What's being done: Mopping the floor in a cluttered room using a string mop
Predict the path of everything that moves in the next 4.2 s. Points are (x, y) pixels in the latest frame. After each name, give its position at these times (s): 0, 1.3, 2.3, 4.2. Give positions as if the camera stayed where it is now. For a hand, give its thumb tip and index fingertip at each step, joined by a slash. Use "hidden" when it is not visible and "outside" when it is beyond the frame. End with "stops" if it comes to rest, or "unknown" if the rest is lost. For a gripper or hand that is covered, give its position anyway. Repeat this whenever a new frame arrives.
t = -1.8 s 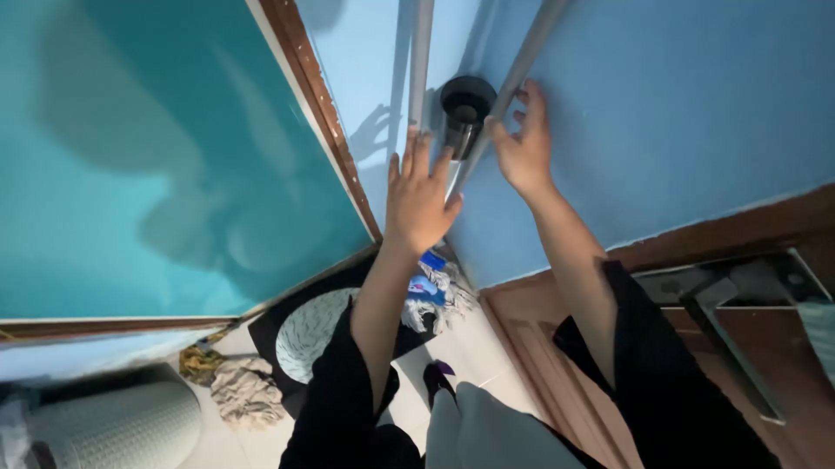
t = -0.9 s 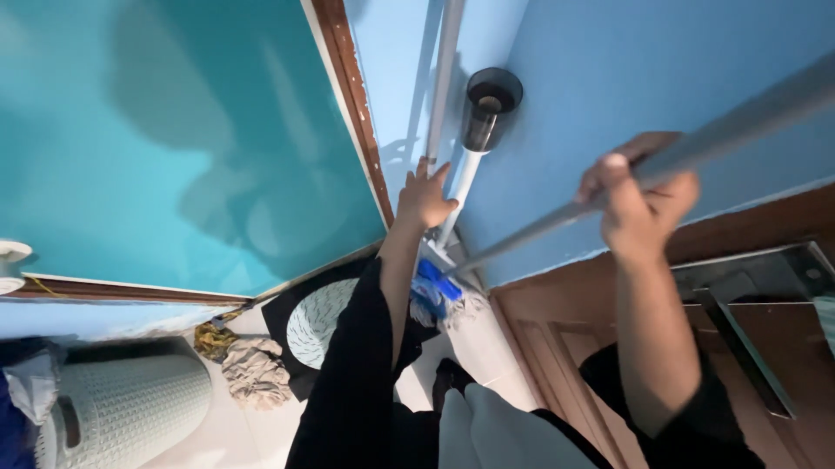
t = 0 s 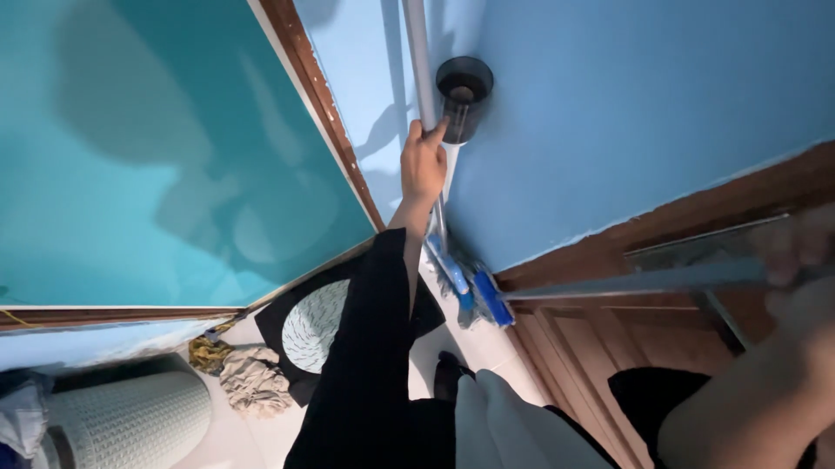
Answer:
string mop with gray handle and blue clamp: (626, 284) (587, 370) (592, 386) outside
gray-handled floor brush with light blue head: (429, 130) (435, 141) (490, 135) hidden
left hand: (432, 147)/(445, 115) (433, 164)/(440, 138) (488, 181)/(490, 165) outside
right hand: (755, 292)/(794, 261) (649, 346)/(663, 347) (648, 337)/(668, 342) (276, 249)/(266, 245)

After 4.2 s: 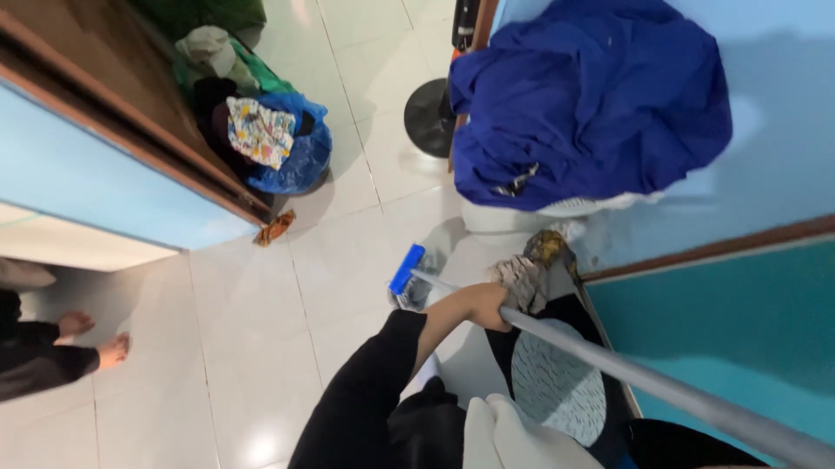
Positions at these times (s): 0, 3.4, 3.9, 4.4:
string mop with gray handle and blue clamp: (515, 317) outside outside outside
left hand: (507, 329)/(500, 319) outside outside outside

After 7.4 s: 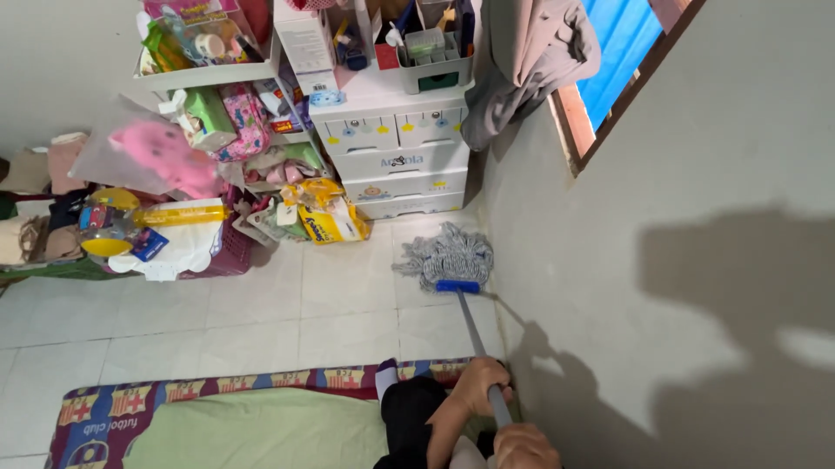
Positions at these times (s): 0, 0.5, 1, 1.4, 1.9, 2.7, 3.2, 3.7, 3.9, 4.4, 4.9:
string mop with gray handle and blue clamp: (474, 336) (476, 328) (476, 351) (478, 322) (494, 381) (449, 319) (480, 380) (447, 354) (438, 335) (440, 347) (410, 318)
left hand: (506, 389)/(492, 394) (503, 382)/(491, 384) (504, 406)/(494, 409) (499, 373)/(487, 370) (528, 435)/(510, 439) (469, 365)/(462, 367) (520, 422)/(500, 430) (483, 386)/(468, 397) (467, 366)/(457, 376) (471, 382)/(452, 392) (438, 370)/(427, 377)
right hand: (520, 424)/(537, 448) (501, 447)/(502, 468) outside (500, 453)/(500, 465) outside (463, 447)/(479, 454) outside outside outside outside (398, 465)/(417, 466)

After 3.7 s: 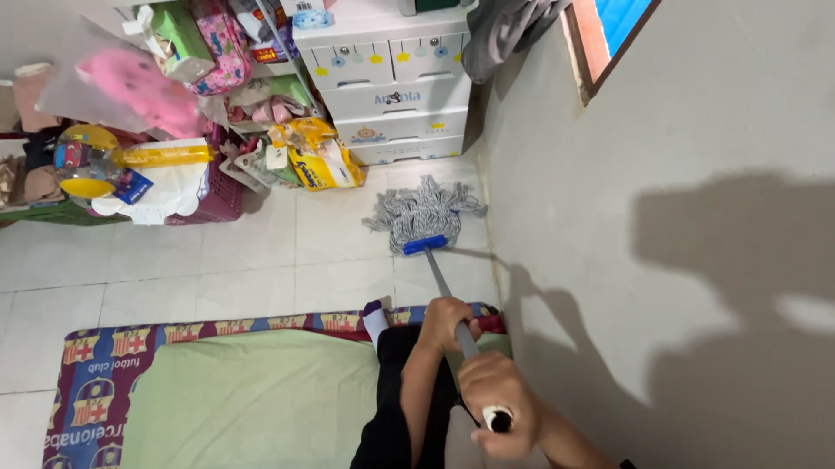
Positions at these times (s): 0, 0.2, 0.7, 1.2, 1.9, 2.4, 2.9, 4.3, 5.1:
string mop with gray handle and blue clamp: (442, 285) (433, 268) (434, 280) (404, 252) (388, 272) (402, 250) (413, 230) (466, 216) (464, 243)
left hand: (477, 320)/(462, 331) (462, 303)/(452, 312) (466, 317)/(446, 326) (433, 307)/(421, 313) (433, 329)/(416, 333) (441, 303)/(425, 308) (448, 284)/(437, 287) (477, 280)/(473, 280) (480, 318)/(475, 312)
right hand: (463, 429)/(490, 422) (448, 399)/(471, 396) (456, 417)/(473, 413) (389, 387)/(410, 390) (354, 366)/(393, 380) (389, 344)/(413, 351) (429, 336)/(447, 333) (467, 315)/(490, 325) (476, 353)/(499, 362)

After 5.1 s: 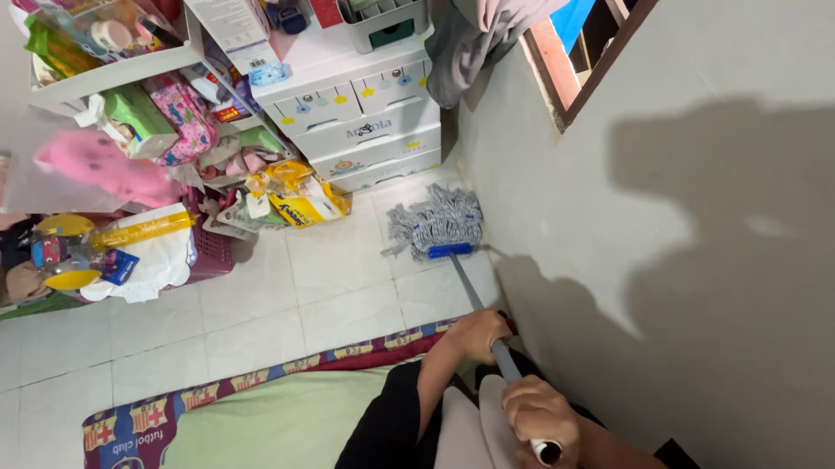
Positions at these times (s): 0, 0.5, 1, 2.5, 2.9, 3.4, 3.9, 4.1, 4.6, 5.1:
string mop with gray handle and blue clamp: (471, 294) (465, 265) (484, 315) (468, 274) (481, 337) (442, 287) (436, 282) (431, 317) (401, 312) (395, 306)
left hand: (498, 354)/(491, 348) (489, 316)/(476, 316) (519, 368)/(507, 371) (496, 325)/(481, 325) (529, 386)/(510, 383) (475, 333)/(466, 336) (480, 327)/(470, 332) (496, 357)/(483, 361) (465, 337)/(455, 344) (459, 334)/(451, 344)
right hand: (514, 444)/(535, 439) (487, 389)/(509, 395) (504, 447)/(541, 463) (504, 409)/(529, 414) (545, 457)/outside (476, 426)/(503, 427) (490, 400)/(517, 407) (503, 424)/(540, 419) (463, 416)/(498, 410) (457, 435)/(487, 428)

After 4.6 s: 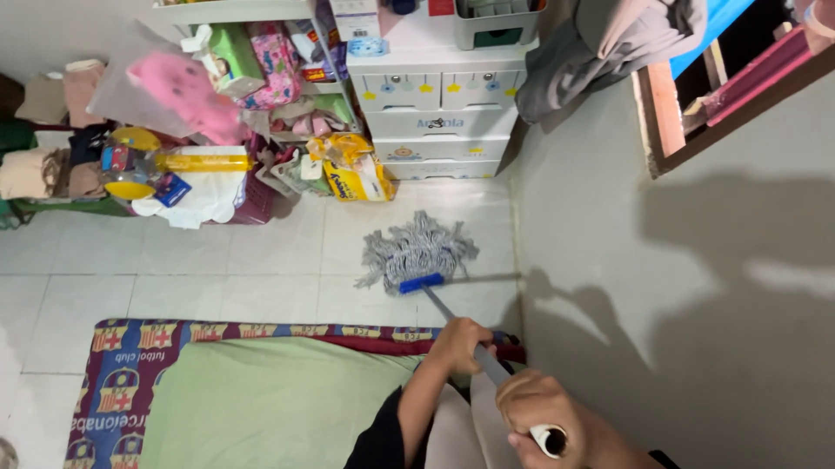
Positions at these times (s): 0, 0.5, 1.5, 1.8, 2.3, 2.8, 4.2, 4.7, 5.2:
string mop with gray handle and blue clamp: (442, 309) (435, 301) (356, 303) (328, 292) (301, 268) (291, 196) (370, 163) (405, 185) (402, 175)
left hand: (488, 351)/(476, 354) (482, 346)/(471, 354) (412, 329)/(404, 336) (386, 318)/(379, 325) (365, 291)/(357, 298) (373, 217)/(364, 227) (422, 167)/(420, 174) (455, 151)/(455, 161) (454, 166)/(454, 172)
right hand: (506, 428)/(537, 433) (484, 445)/(514, 447) (404, 417)/(431, 414) (377, 396)/(394, 395) (335, 349)/(355, 344) (339, 180)/(363, 183) (469, 102)/(480, 96) (495, 128)/(506, 143) (504, 108)/(510, 118)

